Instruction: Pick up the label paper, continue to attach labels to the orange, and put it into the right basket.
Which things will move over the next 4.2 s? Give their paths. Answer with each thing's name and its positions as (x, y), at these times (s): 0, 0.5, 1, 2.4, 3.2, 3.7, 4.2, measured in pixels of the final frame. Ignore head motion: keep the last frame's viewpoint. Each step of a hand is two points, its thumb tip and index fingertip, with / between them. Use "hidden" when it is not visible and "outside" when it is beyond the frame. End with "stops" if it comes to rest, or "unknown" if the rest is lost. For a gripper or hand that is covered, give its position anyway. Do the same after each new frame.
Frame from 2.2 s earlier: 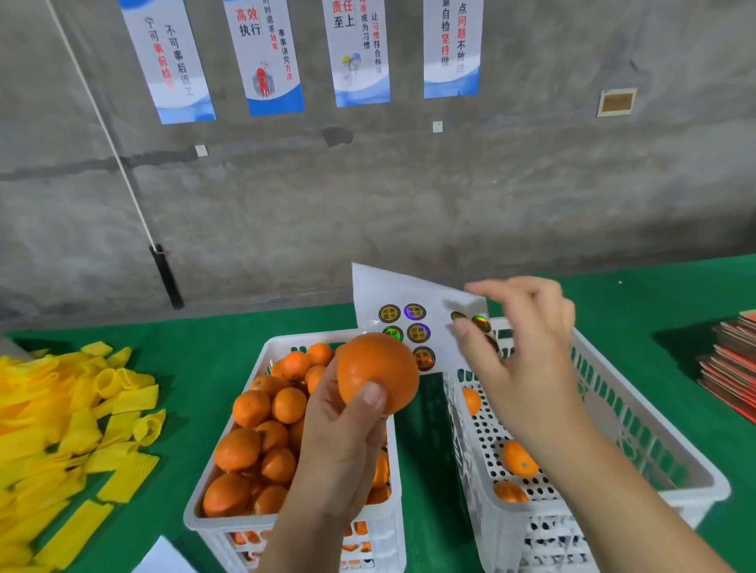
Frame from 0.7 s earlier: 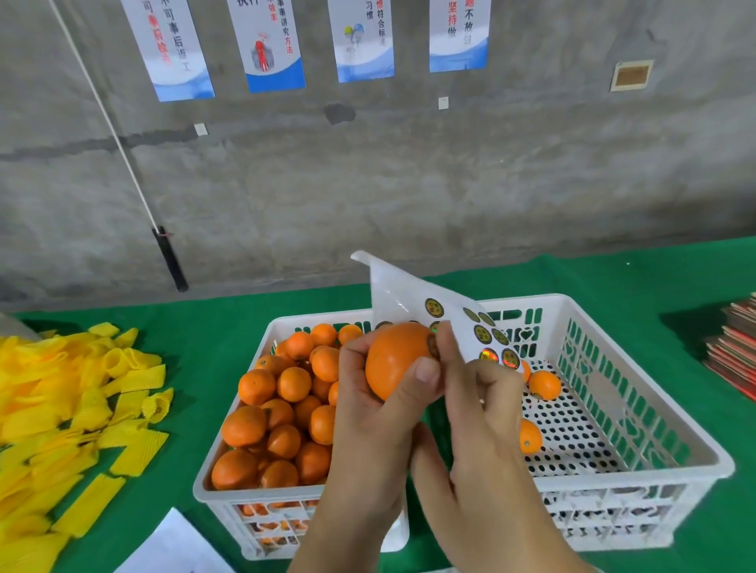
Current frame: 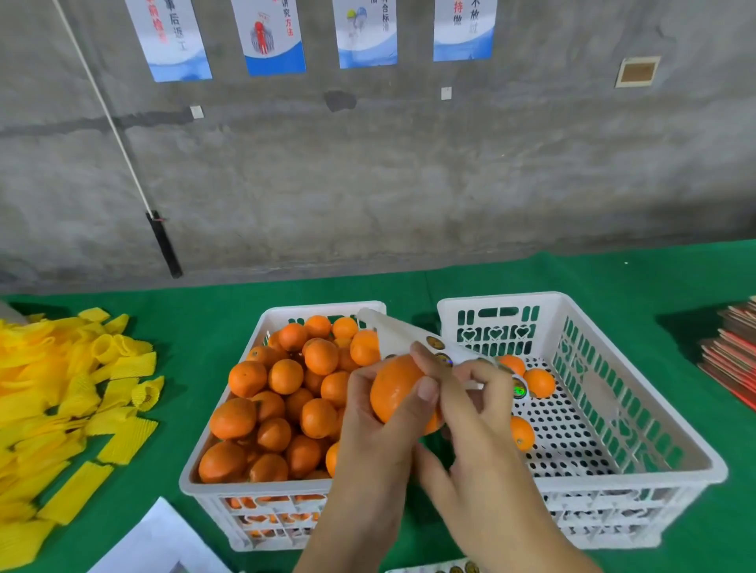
white label sheet with round stickers: (431, 345) (367, 369) (418, 413) (438, 403) (427, 435) (415, 422) (403, 412)
orange: (406, 393) (481, 361) (542, 365) stops
orange: hidden hidden hidden (371, 396) (423, 494) (440, 502) (413, 457)
left hand: (442, 383)/(406, 362) (346, 388)/(336, 375) (390, 419)/(396, 409) (376, 379)/(370, 386) (445, 505)/(428, 448) (462, 533)/(446, 451) (438, 477)/(412, 414)
right hand: (402, 449)/(416, 356) (461, 376)/(485, 328) (448, 414)/(436, 407) (463, 411)/(455, 401) (447, 475)/(447, 433) (461, 447)/(454, 458) (463, 445)/(453, 432)

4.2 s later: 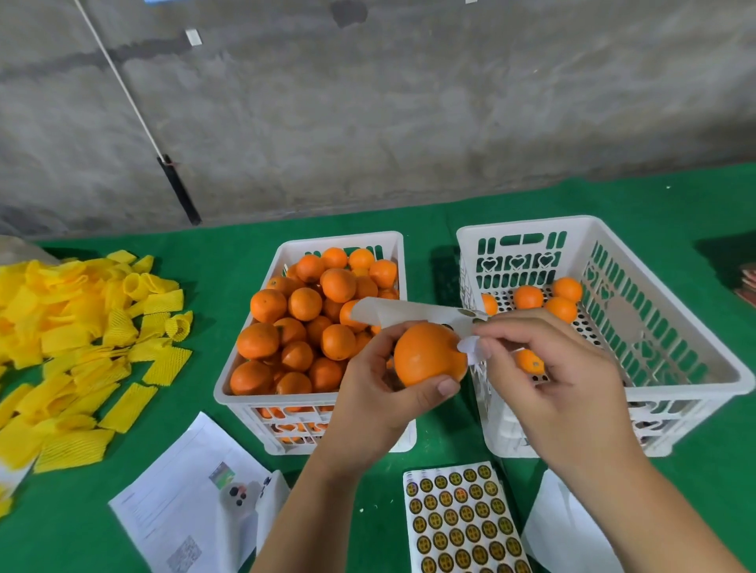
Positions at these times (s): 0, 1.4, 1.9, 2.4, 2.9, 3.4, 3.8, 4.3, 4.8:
white label sheet with round stickers: (419, 315) (417, 324) (419, 328) (453, 334) (420, 346) (460, 339) (457, 331) (452, 332) (470, 363)
orange: (430, 357) (411, 359) (403, 359) (432, 365) (516, 351) hidden hidden hidden hidden
orange: (257, 340) (257, 340) (257, 340) (257, 340) (257, 340) (257, 340) (257, 340) (254, 342) (400, 370)
left hand: (455, 371)/(429, 321) (429, 365)/(415, 333) (417, 369)/(406, 336) (451, 373)/(446, 353) (421, 363)/(413, 341) (459, 377)/(456, 346) (301, 343)/(294, 320) (276, 344)/(273, 323) (423, 377)/(374, 310)
right hand: (481, 343)/(471, 330) (432, 402)/(442, 317) (433, 411)/(446, 324) (426, 418)/(440, 338) (511, 351)/(517, 332) (471, 326)/(461, 331) (465, 318)/(478, 343) (462, 326)/(456, 326) (472, 355)/(463, 334)

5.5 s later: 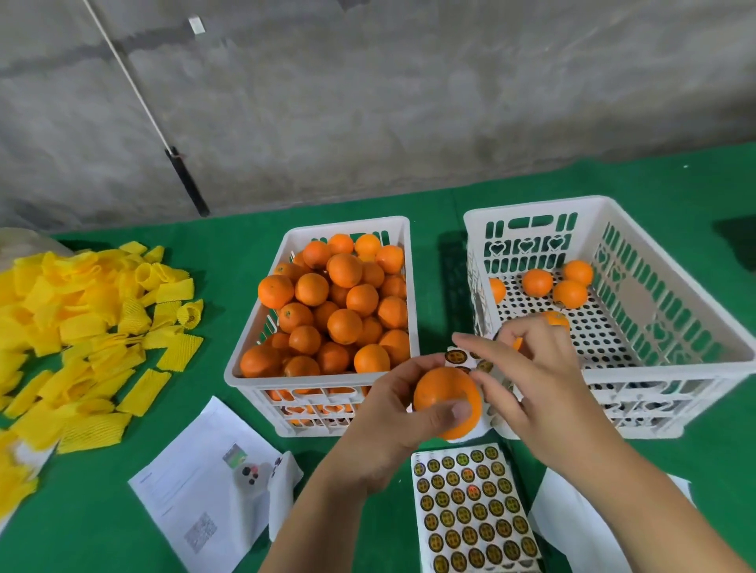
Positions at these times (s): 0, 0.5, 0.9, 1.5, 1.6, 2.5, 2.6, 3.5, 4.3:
white label sheet with round stickers: (470, 384) (485, 419) (467, 435) (466, 348) (467, 343) (477, 345) (474, 340) (463, 326) (426, 326)
orange: (446, 402) (451, 410) (446, 396) (434, 369) (429, 366) (453, 393) (446, 389) (442, 371) (532, 320)
left hand: (477, 402)/(455, 357) (477, 404)/(468, 364) (461, 387)/(460, 371) (448, 377)/(432, 336) (441, 367)/(430, 336) (438, 374)/(462, 360) (435, 371)/(467, 363) (432, 361)/(458, 346) (392, 362)/(398, 352)
right hand: (477, 372)/(461, 333) (481, 378)/(456, 342) (482, 378)/(462, 347) (488, 374)/(478, 367) (476, 384)/(470, 375) (487, 345)/(471, 371) (478, 349)/(468, 374) (464, 365)/(441, 336) (518, 319)/(536, 299)

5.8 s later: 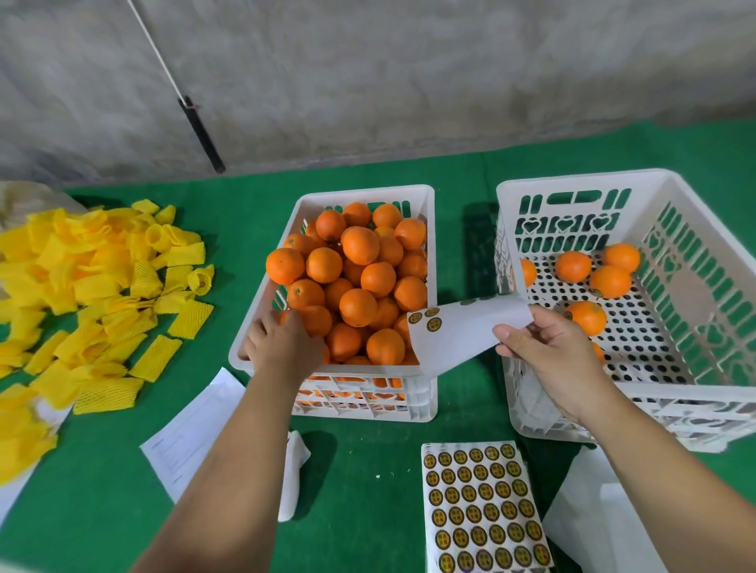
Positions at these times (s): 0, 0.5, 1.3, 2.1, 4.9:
white label sheet with round stickers: (467, 328) (468, 330) (494, 352) (485, 355) (473, 225)
orange: hidden hidden (404, 373) (465, 407) (526, 268)
left hand: (307, 334)/(297, 319) (309, 344)/(288, 316) (396, 337)/(417, 335) (467, 348)/(475, 340) (381, 245)/(414, 242)
right hand: (498, 330)/(493, 310) (505, 325)/(497, 307) (533, 358)/(527, 334) (504, 384)/(512, 353) (487, 330)/(487, 209)

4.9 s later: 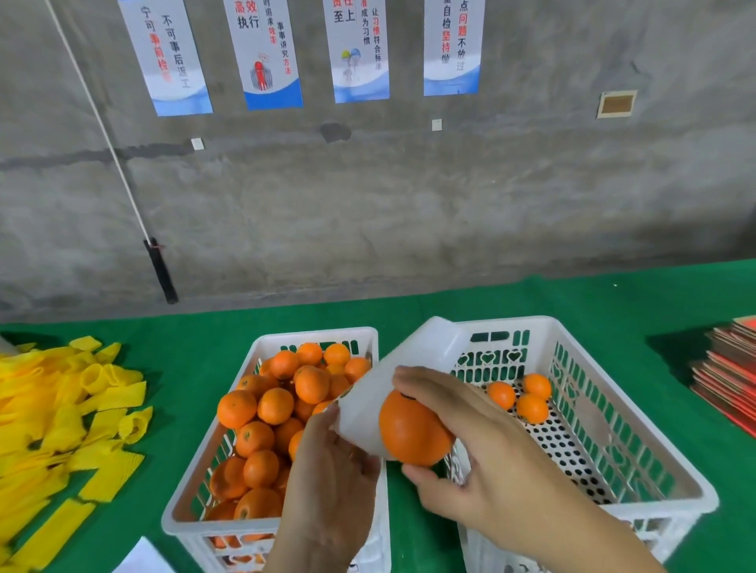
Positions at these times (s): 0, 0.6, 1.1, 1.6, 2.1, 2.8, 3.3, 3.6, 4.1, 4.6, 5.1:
white label sheet with round stickers: (399, 378) (406, 420) (441, 433) (446, 428) (465, 420) (483, 463) (468, 535) (472, 512) (461, 445) (452, 391) (445, 346)
orange: (416, 426) (487, 451) hidden hidden hidden hidden hidden hidden hidden hidden hidden
orange: (312, 383) (312, 383) (312, 383) (311, 381) (375, 442) (410, 554) (411, 565) (413, 549) (415, 511) (417, 474) (419, 438)
left hand: (328, 398)/(356, 392) (368, 445)/(380, 446) (401, 455)/(406, 454) (326, 396)/(328, 358) (383, 423)/(384, 416) (444, 543)/(418, 468) (436, 545)/(394, 442) (425, 531)/(392, 430) unknown
right hand: (407, 470)/(396, 381) (472, 424)/(488, 407) (431, 461)/(428, 452) (436, 456)/(443, 467) (454, 441)/(464, 475) (446, 506)/(431, 467) (450, 491)/(430, 474) (471, 444)/(462, 438) unknown

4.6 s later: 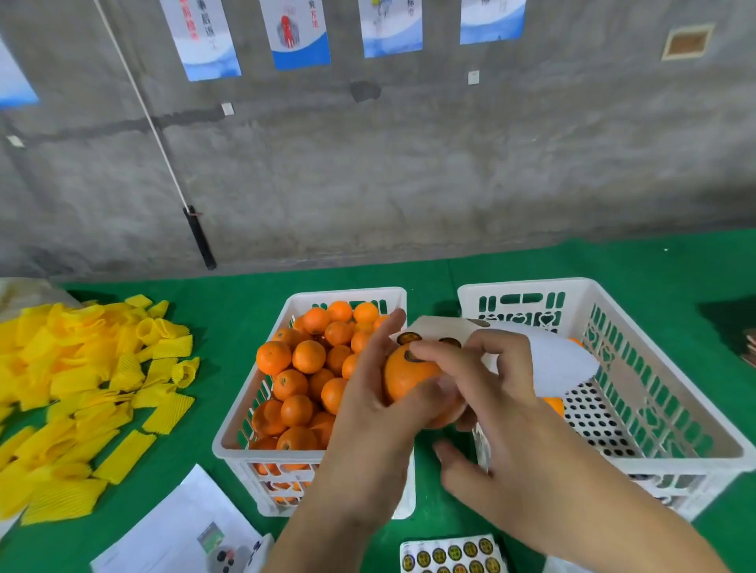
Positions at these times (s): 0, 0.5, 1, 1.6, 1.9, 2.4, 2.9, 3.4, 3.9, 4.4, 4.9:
white label sheet with round stickers: (480, 330) (474, 287) (415, 379) (452, 401) (456, 405) (456, 409) (459, 402) (421, 420) (359, 514) (440, 503) (429, 481)
orange: (442, 387) (445, 355) (514, 362) (593, 429) (593, 429) (593, 429) hidden hidden hidden hidden hidden
orange: (274, 358) (274, 358) (274, 358) (274, 358) (274, 358) (271, 353) (303, 348) (354, 417) (320, 481) (396, 497) (419, 470)

